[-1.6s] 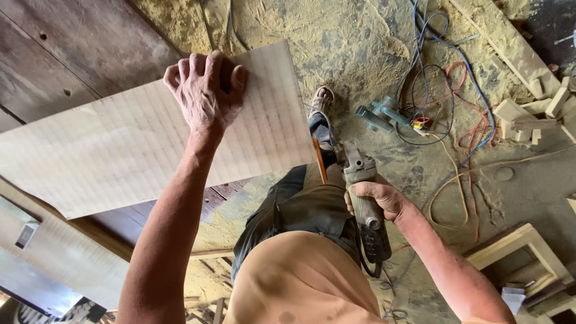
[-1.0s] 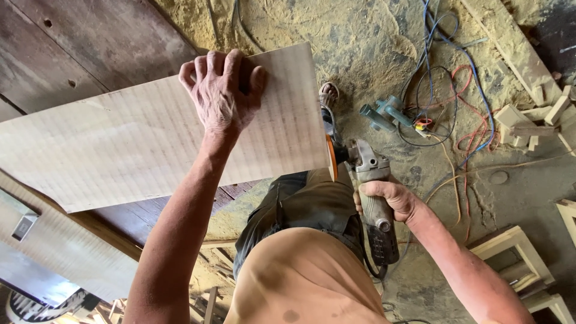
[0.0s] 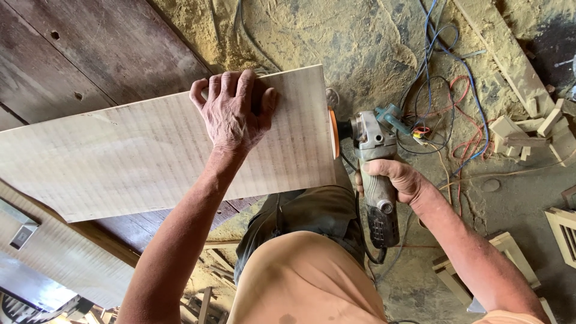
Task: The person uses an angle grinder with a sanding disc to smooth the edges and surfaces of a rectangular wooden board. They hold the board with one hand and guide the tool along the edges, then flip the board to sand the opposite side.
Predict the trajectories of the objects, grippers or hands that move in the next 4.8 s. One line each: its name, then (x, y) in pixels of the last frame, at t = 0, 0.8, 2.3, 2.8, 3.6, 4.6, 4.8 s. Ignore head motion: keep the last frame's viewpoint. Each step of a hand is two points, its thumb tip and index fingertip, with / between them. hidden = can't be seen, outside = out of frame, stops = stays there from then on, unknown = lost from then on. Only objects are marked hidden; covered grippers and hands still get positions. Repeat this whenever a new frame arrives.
angle grinder with orange sanding disc: (378, 176) (376, 146) (380, 165) (379, 180) (376, 210) (379, 174) (379, 157)
pale wooden board with curved end: (176, 148) (170, 145) (173, 151) (178, 149) (187, 150) (171, 149) (171, 148)
right hand: (362, 170)/(357, 165) (362, 143)/(359, 142) (371, 161)/(363, 160) (371, 179)/(362, 178) (368, 205)/(357, 202) (370, 170)/(360, 173) (367, 158)/(363, 152)

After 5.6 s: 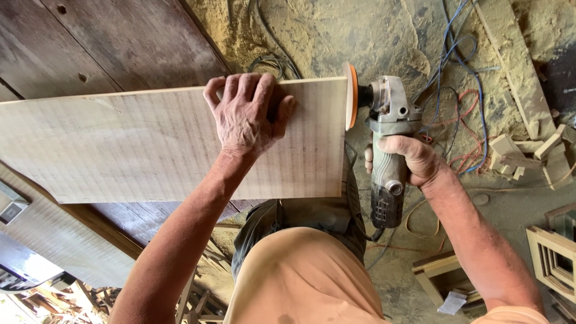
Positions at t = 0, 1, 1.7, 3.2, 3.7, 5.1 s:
angle grinder with orange sanding disc: (390, 149) (377, 225) (388, 143) (374, 215) (383, 156) (386, 246)
pale wooden board with curved end: (176, 144) (188, 141) (185, 143) (189, 140) (188, 144) (173, 129)
left hand: (292, 98)/(273, 82) (286, 92)/(269, 86) (288, 92)/(270, 84) (284, 93)/(269, 82) (288, 101)/(269, 81) (247, 77)/(264, 51)
right hand: (380, 149)/(372, 141) (369, 220)/(360, 213) (379, 145)/(368, 131) (366, 207)/(355, 199) (370, 152)/(362, 144) (379, 243)/(370, 238)

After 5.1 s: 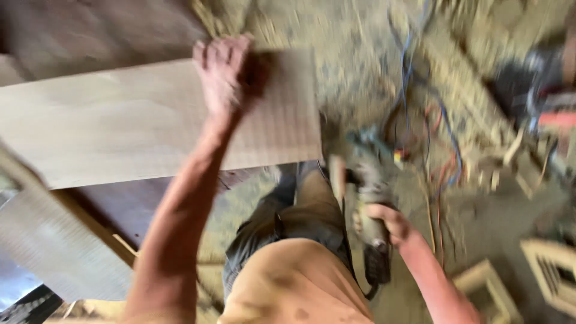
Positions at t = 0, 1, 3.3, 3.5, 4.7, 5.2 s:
angle grinder with orange sanding disc: (373, 216) (225, 199) hidden hidden (136, 175) (136, 175)
pale wooden board with curved end: (167, 119) (135, 155) (94, 151) (92, 193) outside outside
metal try square: outside outside outside outside outside (9, 155)
left hand: (234, 62)/(248, 34) (256, 260)/(221, 211) (114, 214)/(112, 189) (86, 286)/(81, 272) (38, 278)/(22, 275) (61, 175)/(36, 168)
right hand: (367, 213)/(358, 213) (238, 204)/(229, 189) unknown

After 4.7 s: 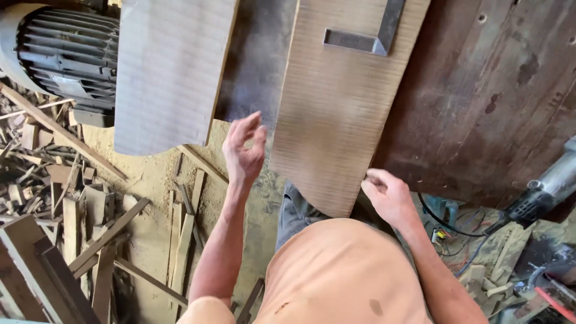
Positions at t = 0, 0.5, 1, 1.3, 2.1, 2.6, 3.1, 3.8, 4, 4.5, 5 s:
angle grinder with orange sanding disc: (555, 183) (555, 183) (555, 183) (555, 183) outside outside outside outside outside outside outside
tan striped wooden board with curved end: (344, 86) (344, 86) (338, 91) (329, 101) (356, 35) (476, 70) (489, 72) (489, 72) (489, 72) (488, 72) (511, 86)
metal try square: (383, 36) (384, 14) (182, 36) stops
left hand: (266, 127)/(261, 114) (359, 60)/(359, 37) (206, 76)/(191, 66) (271, 153)/(261, 125) (341, 221)/(342, 217) (481, 208)/(494, 201) outside outside outside (487, 177)/(527, 170) outside
right hand: (362, 183)/(366, 170) (367, 149)/(377, 135) (335, 219)/(347, 205) (382, 200)/(389, 195) (531, 167)/outside (553, 240)/(574, 234) outside outside outside outside outside

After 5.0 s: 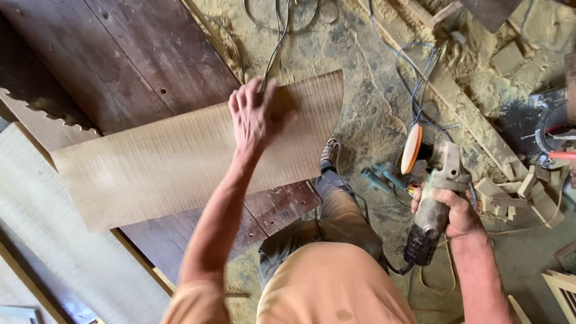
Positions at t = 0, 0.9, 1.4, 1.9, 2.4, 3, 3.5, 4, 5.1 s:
angle grinder with orange sanding disc: (436, 203) (458, 185) (426, 167) (361, 152) (365, 137) (364, 145) (361, 150) (360, 143) (362, 118)
tan striped wooden board with curved end: (203, 153) (218, 194) (206, 174) (204, 172) (205, 170) (206, 168) (206, 169) (205, 169) (202, 163)
left hand: (268, 110)/(269, 85) (352, 165)/(331, 127) (282, 94)/(278, 78) (293, 88)/(283, 92) (293, 87)/(282, 94) (291, 86)/(281, 93) (292, 86)/(281, 93) (292, 86)/(281, 93) (289, 81)/(279, 91)
right hand: (433, 193)/(423, 183) (453, 169)/(436, 168) (419, 150)/(405, 154) (350, 137)/(341, 146) (358, 130)/(351, 137) (359, 140)/(352, 145) (357, 144)/(349, 148) (359, 137)/(350, 141) (357, 116)/(349, 120)

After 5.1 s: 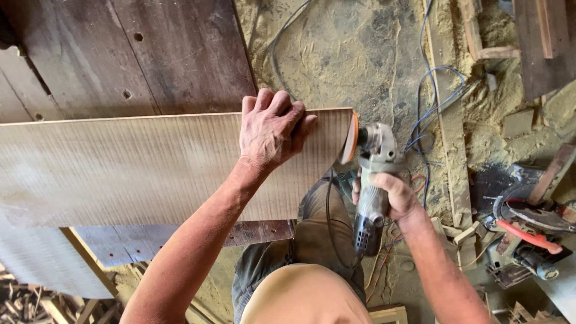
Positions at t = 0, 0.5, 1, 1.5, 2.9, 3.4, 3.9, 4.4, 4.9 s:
angle grinder with orange sanding disc: (375, 186) (380, 181) (384, 174) (383, 182) (334, 217) (345, 209) (352, 205) (357, 196) (366, 189)
right hand: (370, 174)/(359, 169) (373, 175)/(362, 170) (378, 174)/(366, 166) (376, 178)/(364, 171) (335, 207)/(323, 200) (346, 199)/(337, 191) (354, 195)/(340, 188) (355, 187)/(342, 185) (363, 183)/(351, 175)

